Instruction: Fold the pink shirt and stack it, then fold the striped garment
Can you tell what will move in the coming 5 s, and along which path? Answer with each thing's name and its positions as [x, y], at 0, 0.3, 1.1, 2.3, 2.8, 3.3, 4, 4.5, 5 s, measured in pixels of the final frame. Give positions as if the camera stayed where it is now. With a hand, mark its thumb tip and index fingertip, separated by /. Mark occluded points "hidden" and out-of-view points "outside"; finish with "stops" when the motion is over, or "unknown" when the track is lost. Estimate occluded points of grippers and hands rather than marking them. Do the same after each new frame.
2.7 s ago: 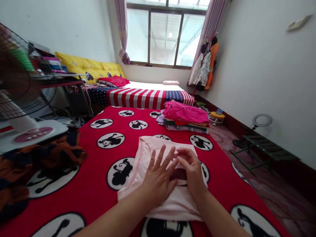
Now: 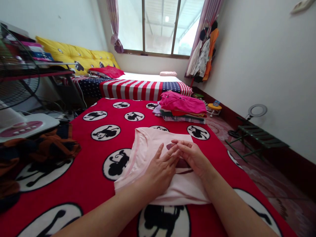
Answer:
pale pink shirt with maroon print: [162, 166] [162, 166] [162, 166] [182, 140] [178, 74] [181, 103] stops
orange and navy striped garment: [35, 154] [35, 154] [35, 154] [35, 154] [35, 154] [35, 154] [35, 154] [14, 167] [167, 145]
left hand: [176, 169]/[182, 157] [176, 169]/[181, 157] [167, 160]/[166, 144] [143, 137]/[140, 132] [143, 138]/[141, 133] [143, 141]/[142, 133] [139, 143]/[138, 136] [68, 139]/[72, 132] [168, 157]/[175, 151]
right hand: [178, 145]/[175, 143] [176, 146]/[175, 147] [194, 144]/[198, 145] [182, 95]/[182, 85] [192, 50]/[196, 42] [181, 109]/[183, 103] [145, 158]/[146, 157] [144, 160]/[143, 161] [168, 144]/[167, 143]

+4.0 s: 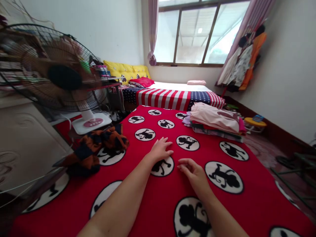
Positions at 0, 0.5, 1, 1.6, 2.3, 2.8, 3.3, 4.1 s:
orange and navy striped garment: [96, 147] [93, 148] [203, 157] [198, 150] [192, 150] [185, 158] [174, 146] [171, 141]
left hand: [172, 149]/[171, 143] [123, 136]/[125, 131] [207, 168]/[212, 164] [143, 120]/[143, 121] [159, 149]/[160, 142] [195, 184]/[207, 159] [160, 130]/[160, 132] [167, 124]/[168, 124]
right hand: [180, 164]/[179, 163] [179, 166]/[178, 166] [202, 156]/[200, 155] [218, 155]/[218, 154] [219, 154]/[223, 151] [186, 181]/[185, 169] [191, 167]/[187, 154] [195, 160]/[195, 160]

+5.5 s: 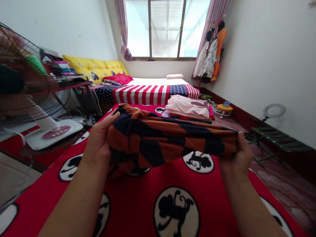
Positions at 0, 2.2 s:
orange and navy striped garment: [165, 140] [157, 142]
right hand: [236, 132]/[231, 130] [205, 141]/[212, 136]

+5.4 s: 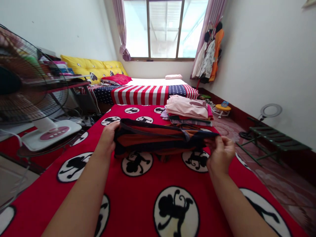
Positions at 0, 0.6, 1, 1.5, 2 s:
orange and navy striped garment: [160, 140] [163, 149] [164, 172] [161, 165] [145, 156]
left hand: [122, 123]/[120, 123] [165, 149]/[169, 150] [173, 154]/[181, 154] [167, 165]/[171, 147] [121, 125]/[117, 123]
right hand: [220, 134]/[222, 138] [177, 142]/[168, 145] [167, 193]/[153, 168] [172, 225]/[149, 190] [181, 151]/[176, 146]

